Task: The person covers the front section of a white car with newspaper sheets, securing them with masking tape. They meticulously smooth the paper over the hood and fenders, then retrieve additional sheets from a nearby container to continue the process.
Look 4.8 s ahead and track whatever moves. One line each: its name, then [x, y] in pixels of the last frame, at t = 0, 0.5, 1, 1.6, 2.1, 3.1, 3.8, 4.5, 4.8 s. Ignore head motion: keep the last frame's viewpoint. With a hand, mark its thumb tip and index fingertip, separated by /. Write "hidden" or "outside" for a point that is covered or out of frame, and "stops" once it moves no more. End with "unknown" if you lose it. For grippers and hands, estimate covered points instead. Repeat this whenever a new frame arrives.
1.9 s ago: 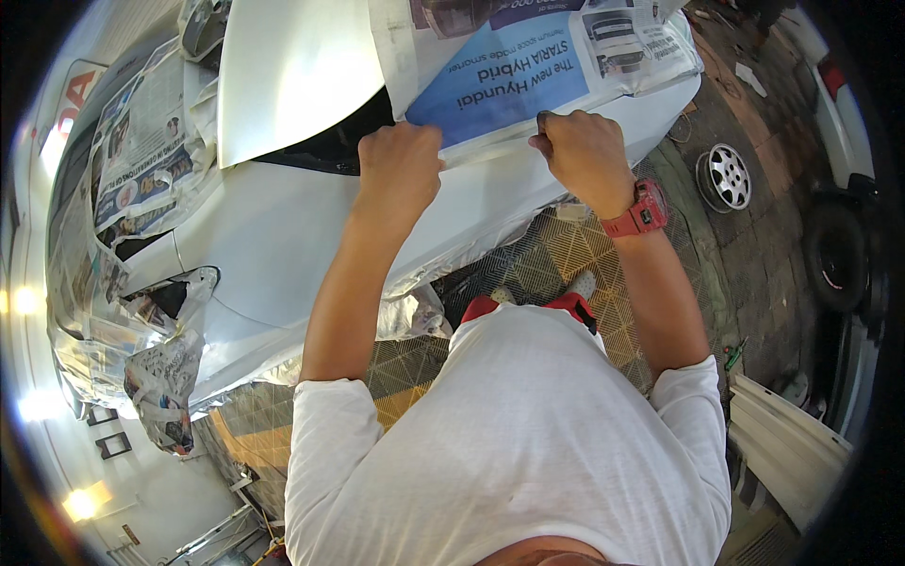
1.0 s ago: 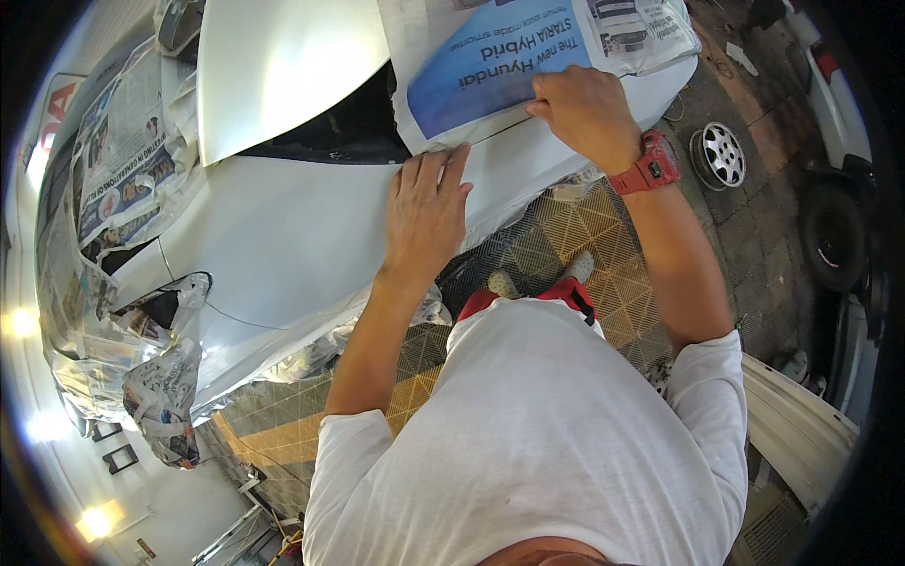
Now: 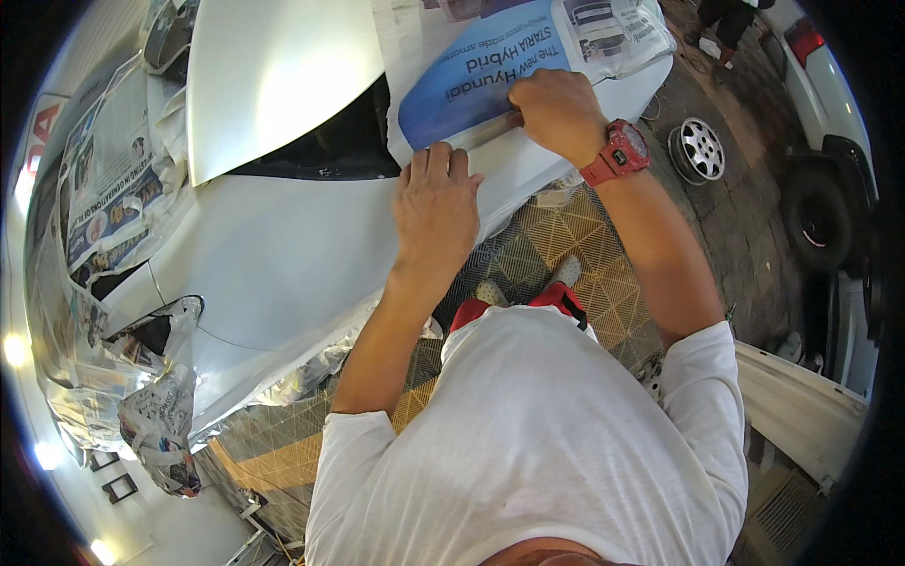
newspaper sheet with blue Hyundai ad: [502, 50] [504, 38] outside stops
masking tape roll: hidden hidden hidden hidden hidden hidden hidden [671, 123] [640, 173]
left hand: [477, 184]/[463, 155] [514, 174]/[501, 134] [503, 176]/[495, 132] [530, 169]/[523, 122] [585, 148]/[589, 103] [589, 147]/[598, 108] [603, 140]/[606, 99] [594, 148]/[606, 105] [604, 138]/[613, 99]
right hand: [520, 112]/[527, 106] [526, 133]/[525, 127] [599, 67]/[594, 60] [602, 77]/[589, 66] [595, 75]/[590, 73] [603, 69]/[614, 64] [608, 75]/[608, 71] [680, 112]/[675, 117] [646, 172]/[637, 169]

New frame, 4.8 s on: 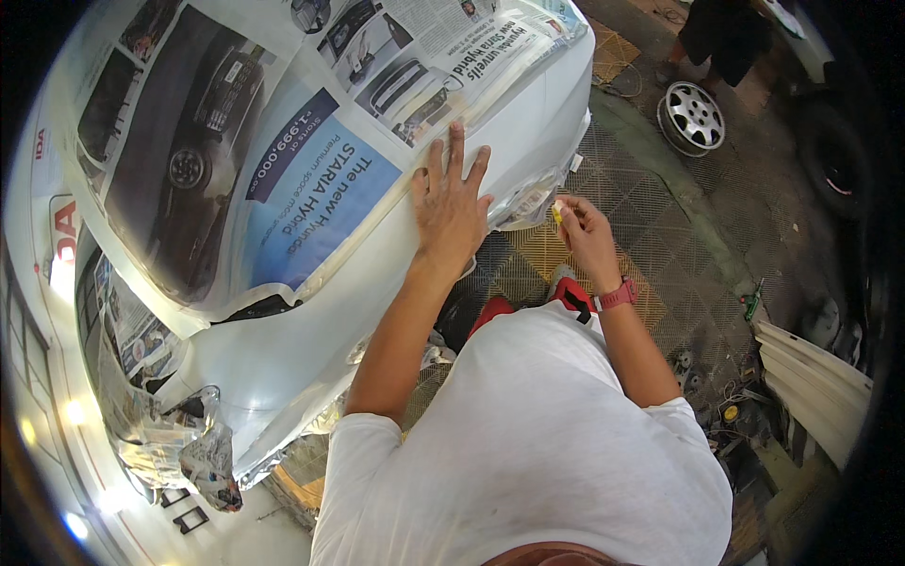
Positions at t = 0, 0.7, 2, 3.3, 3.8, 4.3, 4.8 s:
masking tape roll: [557, 212] [503, 187] hidden hidden [528, 116] [587, 193] hidden
left hand: [488, 198]/[486, 151] [452, 185]/[445, 186] [440, 144]/[425, 129] [461, 141]/[456, 92] [465, 135]/[455, 70] [476, 126]/[489, 73] [479, 117]/[527, 70]
right hand: [562, 210]/[556, 206] [502, 199]/[485, 172] [478, 133]/[491, 126] [482, 130]/[485, 117] [504, 120]/[509, 113] [591, 178]/[584, 183] [588, 214]/[582, 221]

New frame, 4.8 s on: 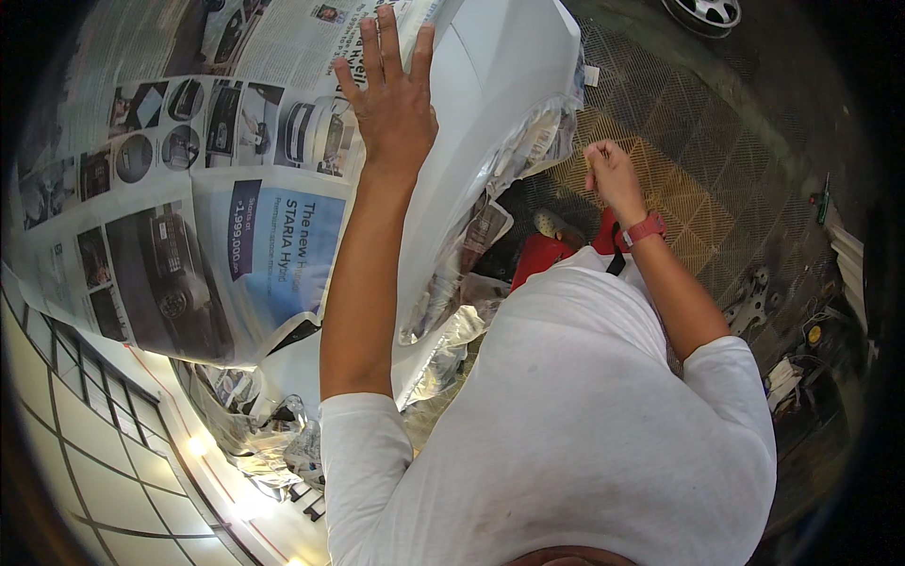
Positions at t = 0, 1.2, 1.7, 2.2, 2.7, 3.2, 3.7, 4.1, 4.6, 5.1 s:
left hand: [408, 102]/[426, 32] [395, 102]/[439, 21] [429, 196]/[409, 143] [507, 84]/[473, 36] [424, 197]/[388, 160] [407, 168]/[386, 152] [384, 149]/[383, 157] [420, 208]/[389, 185] [548, 376]/[539, 339] [555, 412]/[538, 374]
right hand: [588, 148]/[586, 156] [646, 201]/[641, 205] [640, 182]/[636, 190] [656, 185]/[653, 190] [655, 169]/[653, 174] [621, 146]/[623, 151] [633, 176]/[633, 181] [632, 181]/[632, 185] [607, 275]/[610, 256] [589, 351]/[593, 325]

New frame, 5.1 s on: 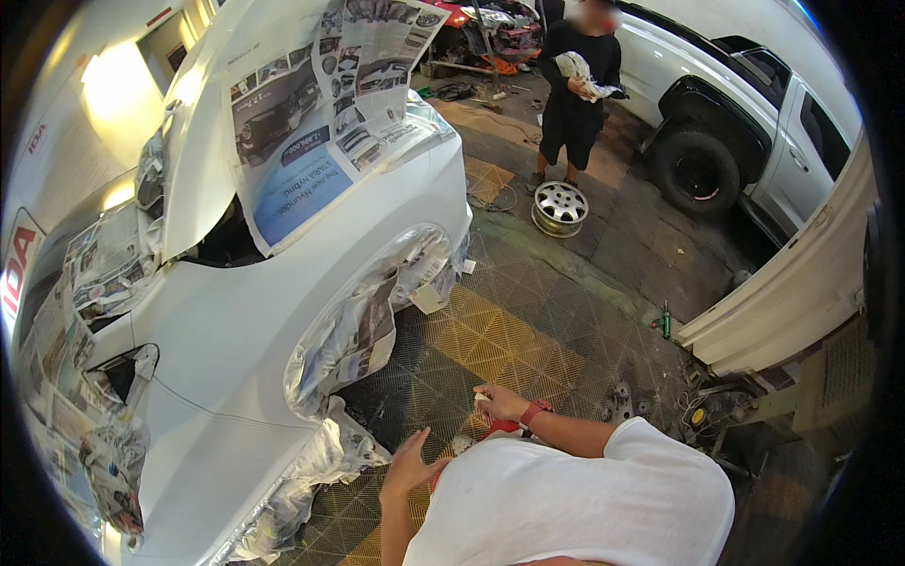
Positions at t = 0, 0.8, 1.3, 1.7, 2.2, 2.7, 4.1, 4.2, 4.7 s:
masking tape roll: [481, 400] [490, 428] [495, 442] [405, 477] [379, 457] hidden hidden hidden hidden
left hand: [451, 462]/[425, 429] [506, 525]/[493, 492] outside/[395, 540] outside/[373, 553] outside outside unknown
right hand: [474, 403]/[473, 389] [607, 476]/[611, 469] [496, 447]/[493, 432] [408, 482]/[397, 472] [379, 463]/[374, 456] [310, 507]/[305, 509] unknown

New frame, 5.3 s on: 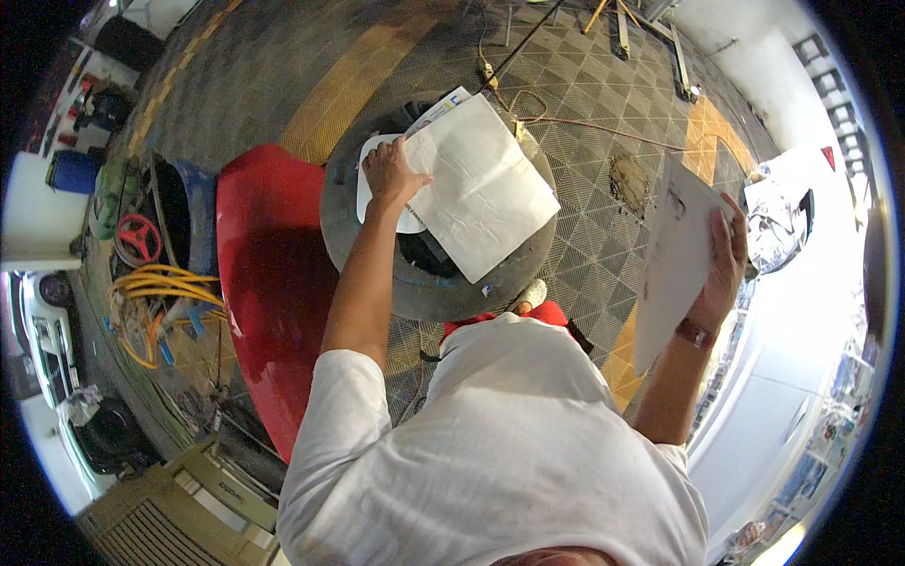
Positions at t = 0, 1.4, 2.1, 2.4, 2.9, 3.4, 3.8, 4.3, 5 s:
masking tape roll: hidden [545, 240] hidden hidden hidden hidden hidden hidden outside
white paper with black handwriting: [679, 262] [460, 206] [579, 293] [579, 293] [579, 293] hidden hidden hidden hidden
folded Lifestyle newspaper: [441, 109] [424, 103] [656, 236] [659, 365] [696, 488] [682, 509] [668, 531] outside outside
left hand: [424, 175]/[402, 138] [376, 119]/[378, 107] [590, 313]/[598, 312] [603, 398]/[609, 397] [663, 499]/[680, 473] [685, 477]/[679, 475] [685, 512]/[685, 507] [654, 556]/[653, 559] outside
right hand: [716, 217]/[719, 196] [508, 271]/[520, 236] [645, 285]/[615, 253] [654, 376]/[650, 364] [684, 497]/[678, 483] [662, 533]/[660, 530] [609, 537]/[604, 531] outside outside

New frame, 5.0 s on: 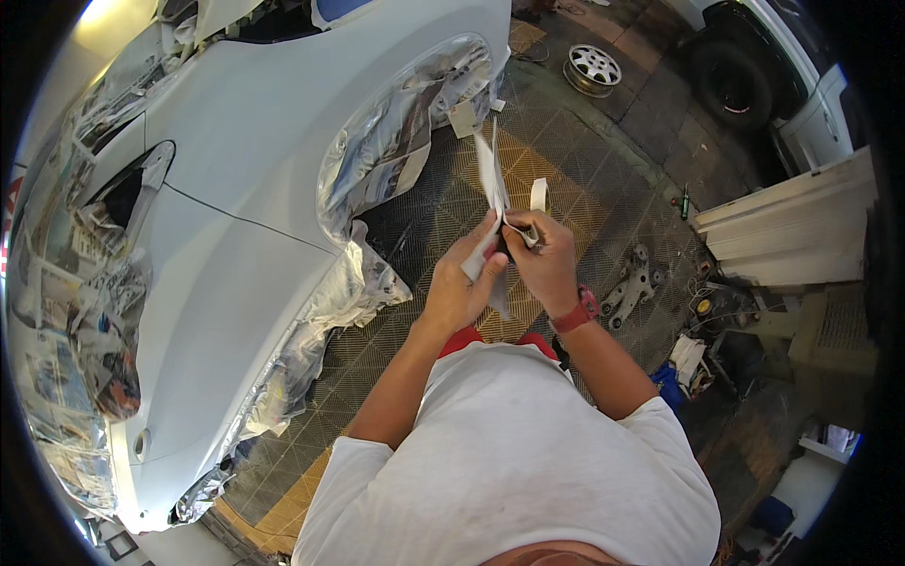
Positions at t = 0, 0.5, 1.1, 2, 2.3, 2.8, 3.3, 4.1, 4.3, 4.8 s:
masking tape roll: [539, 197] [510, 134] [569, 120] [570, 137] [572, 128] [577, 108] [583, 107] [611, 107] [616, 114] [608, 139]
folded Lifestyle newspaper: [493, 212] [482, 169] [515, 127] [548, 165] [547, 160] [553, 140] [548, 129] [541, 146] [539, 143] [537, 157]
left hand: [513, 272]/[489, 215] [494, 194]/[468, 150] [495, 172]/[485, 156] [541, 178]/[504, 157] [543, 171]/[509, 149] [549, 157]/[512, 131] [544, 154]/[509, 134] [537, 179]/[555, 165] [543, 176]/[559, 164] [568, 199]/[577, 179]
right hand: [511, 231]/[508, 216] [506, 164]/[505, 146] [544, 167]/[536, 150] [557, 183]/[557, 172] [563, 177]/[563, 166] [564, 161]/[565, 148] [566, 161]/[564, 143] [601, 173]/[598, 141] [599, 175]/[600, 146] [600, 185]/[601, 171]

